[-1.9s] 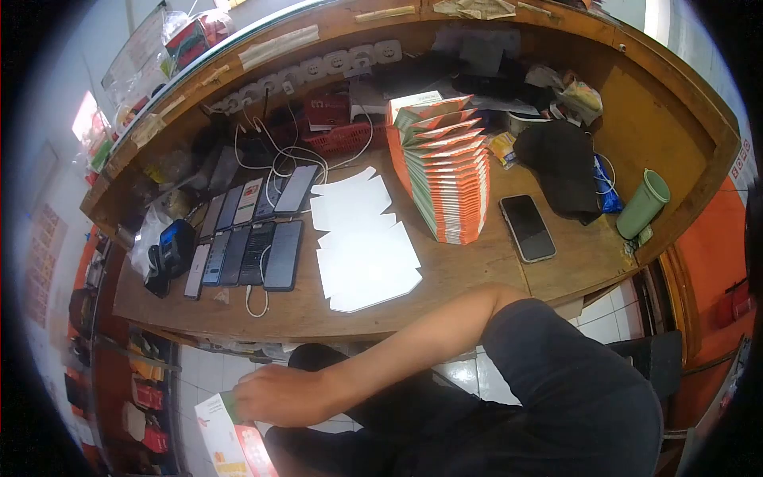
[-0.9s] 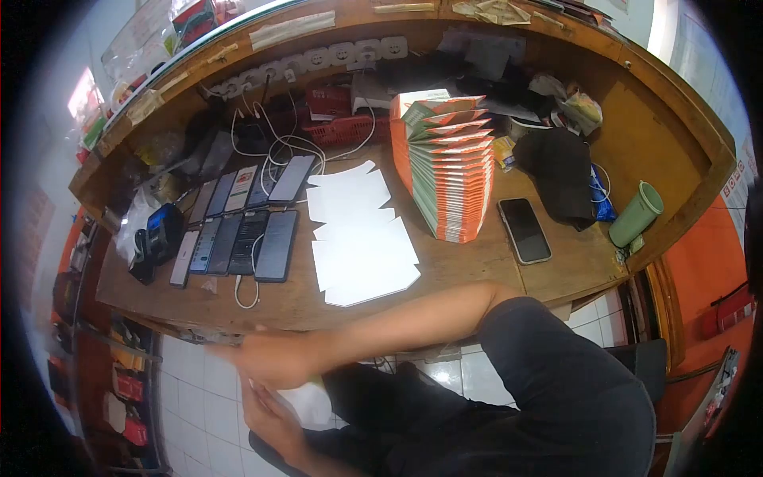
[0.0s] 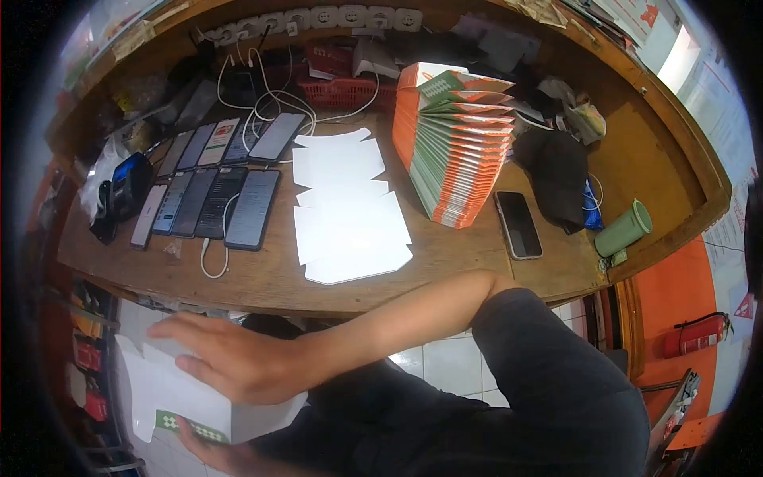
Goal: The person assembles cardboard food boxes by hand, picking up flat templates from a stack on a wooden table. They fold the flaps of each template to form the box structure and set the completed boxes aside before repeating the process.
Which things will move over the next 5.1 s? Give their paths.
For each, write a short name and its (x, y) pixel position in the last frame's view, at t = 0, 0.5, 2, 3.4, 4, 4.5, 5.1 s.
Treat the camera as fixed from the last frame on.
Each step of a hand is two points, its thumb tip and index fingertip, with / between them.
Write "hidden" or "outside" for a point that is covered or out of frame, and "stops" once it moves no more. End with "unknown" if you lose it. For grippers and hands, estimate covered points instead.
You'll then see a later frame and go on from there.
orange, green and white cardboard food box: (191, 399) (180, 400) (166, 404) (187, 454) (173, 437) (170, 423) (261, 443)
left hand: (181, 426)/(172, 406) (181, 429)/(166, 428) (215, 402)/(191, 390) (191, 430)/(183, 424) (207, 409)/(196, 404) (207, 406)/(183, 396) (200, 406)/(237, 405)
right hand: (184, 383)/(151, 339) (208, 399)/(196, 383) (208, 403)/(195, 392) (225, 416)/(213, 415) (214, 404)/(200, 401) (198, 401)/(173, 378) (209, 395)/(216, 379)

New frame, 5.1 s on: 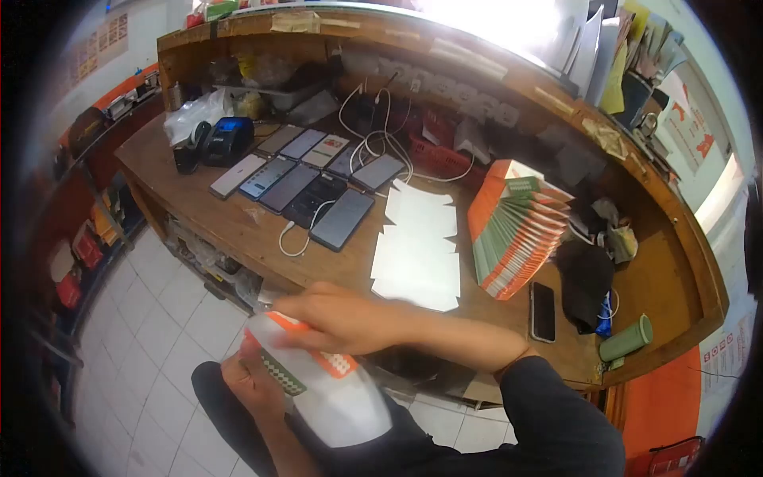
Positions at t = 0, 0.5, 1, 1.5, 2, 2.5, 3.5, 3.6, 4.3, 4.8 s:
orange, green and white cardboard food box: (320, 382) (507, 140) (513, 189) (506, 197) (506, 164) stops
orange, green and white cardboard food box: (418, 247) (418, 247) (418, 247) (418, 247) (413, 244) (439, 185) (242, 224) (255, 247) (268, 271) (278, 281)
left hand: (246, 341)/(271, 359) (220, 362)/(234, 340) (278, 373)/(277, 352) (319, 371)/(312, 344) (348, 373)/(346, 349) (400, 323)/(398, 299) (245, 310)/(238, 312) (246, 318)/(238, 321) (231, 354)/(232, 350) (257, 341)/(236, 339)
right hand: (280, 330)/(288, 322) (547, 162)/(536, 141) (553, 223)/(544, 209) (514, 221)/(522, 216) (417, 303)/(414, 269) (476, 189)/(472, 193) (274, 301)/(264, 287) (272, 318)/(260, 309) (266, 344)/(260, 331) (268, 343)/(258, 333)

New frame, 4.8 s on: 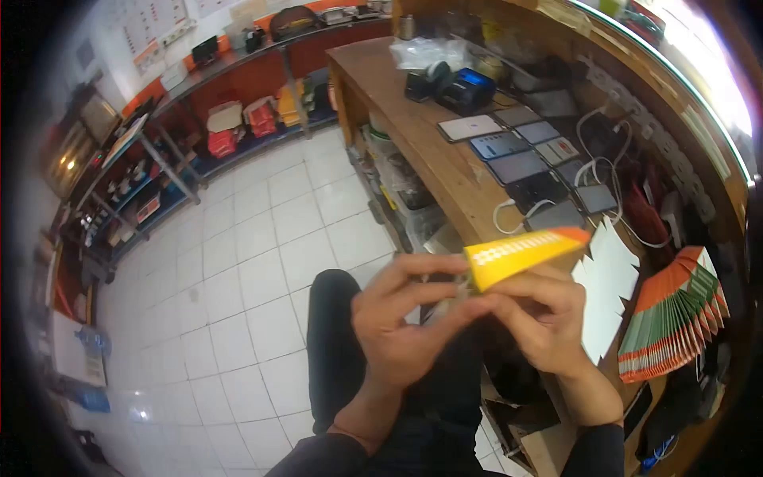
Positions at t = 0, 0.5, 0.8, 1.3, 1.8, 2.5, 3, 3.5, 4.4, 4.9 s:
orange, green and white cardboard food box: (519, 256) (462, 287) (443, 274) (393, 255) (430, 229) (455, 218) (426, 270) (506, 157) (572, 240) (584, 289)
left hand: (479, 303)/(460, 289) (396, 252)/(378, 244) (418, 255)/(396, 256) (420, 288)/(398, 246) (444, 273)/(438, 258) (477, 281)/(474, 267) (356, 381)/(444, 341) (461, 288)/(448, 282) (484, 292)/(470, 282) (461, 296)/(455, 284)
right hand: (484, 309)/(485, 295) (542, 230)/(550, 209) (518, 249)/(513, 244) (464, 293)/(457, 285) (471, 287)/(467, 275) (482, 287)/(483, 273) (523, 296)/(427, 308) (495, 301)/(497, 262) (491, 282)/(489, 259) (494, 274)/(495, 237)

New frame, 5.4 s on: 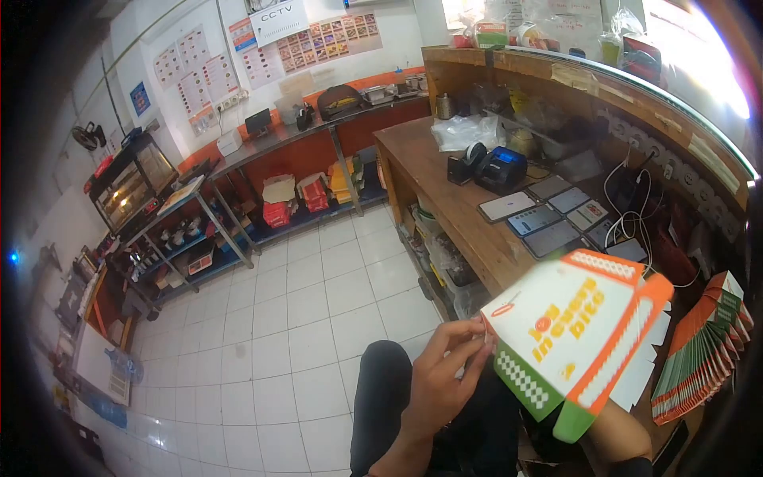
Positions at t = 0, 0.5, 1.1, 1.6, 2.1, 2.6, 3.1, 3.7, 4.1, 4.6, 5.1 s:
orange, green and white cardboard food box: (572, 334) (514, 355) (447, 329) (429, 360) (433, 350) (442, 341) (492, 298) (499, 377) (488, 334) (496, 358) (491, 364)
left hand: (491, 352)/(487, 342) (483, 338)/(467, 327) (493, 360)/(471, 329) (492, 354)/(490, 336) (478, 340)/(466, 317) (483, 363)/(483, 342) (449, 322)/(404, 301) (486, 357)/(495, 332) (415, 312)/(442, 302) (468, 327)/(477, 349) (459, 332)/(461, 326)
right hand: (506, 347)/(514, 312) (518, 356)/(522, 323) (514, 358)/(487, 351) (515, 344)/(509, 334) (518, 348)/(515, 340) (517, 342)/(522, 330) (529, 321)/(535, 287) (523, 355)/(514, 343) (535, 336)/(523, 322) (532, 322)/(508, 334) (514, 353)/(520, 365)

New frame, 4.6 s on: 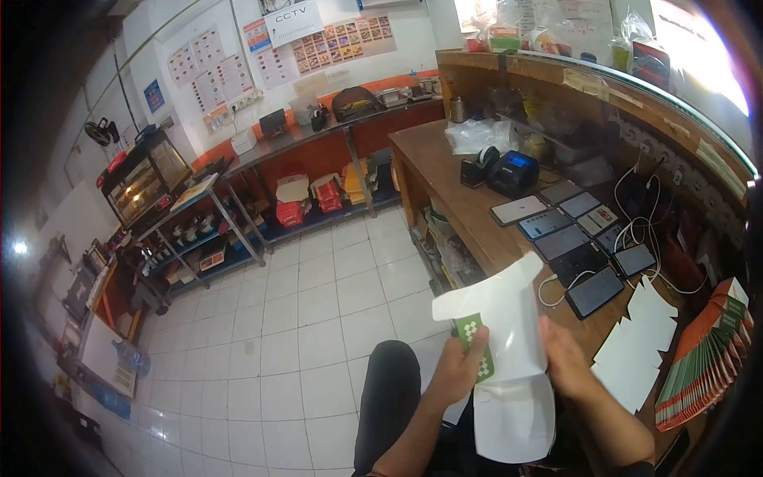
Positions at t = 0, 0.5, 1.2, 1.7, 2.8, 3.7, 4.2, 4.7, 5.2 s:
orange, green and white cardboard food box: (503, 358) (498, 362) (520, 300) (529, 334) (533, 331) (529, 338) (533, 335) (541, 328) (466, 344)
left hand: (477, 326)/(485, 349) (469, 330)/(471, 324) (498, 355)/(506, 339) (501, 354)/(498, 344) (506, 351)/(504, 345) (502, 351)/(497, 345) (504, 353)/(498, 347) (506, 364)/(502, 355) (429, 370)/(423, 362)
right hand: (540, 322)/(516, 334) (521, 351)/(527, 364) (540, 331)/(536, 316) (525, 344)/(524, 332) (521, 346)/(524, 339) (517, 350)/(514, 339) (519, 356)/(515, 339) (519, 364)/(517, 350) (447, 374)/(447, 358)

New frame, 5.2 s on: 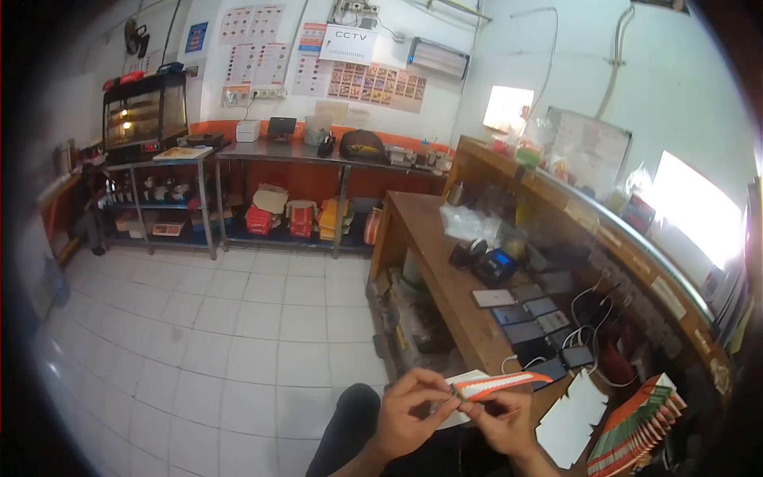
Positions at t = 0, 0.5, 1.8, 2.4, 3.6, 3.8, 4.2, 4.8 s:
orange, green and white cardboard food box: (486, 386) (373, 383) (348, 345) (357, 349) (376, 365) (375, 364) (377, 367) (372, 361)
left hand: (457, 404)/(455, 396) (364, 404)/(350, 393) (346, 361)/(348, 360) (358, 361)/(353, 353) (357, 366)/(351, 367) (358, 369)/(353, 368) (359, 371)/(357, 363) (355, 360)/(343, 376)
right hand: (463, 409)/(463, 397) (376, 396)/(375, 383) (363, 369)/(356, 364) (374, 362)/(368, 355) (368, 379)/(362, 373) (366, 376)/(362, 372) (367, 378)/(364, 369) (358, 384)/(353, 372)

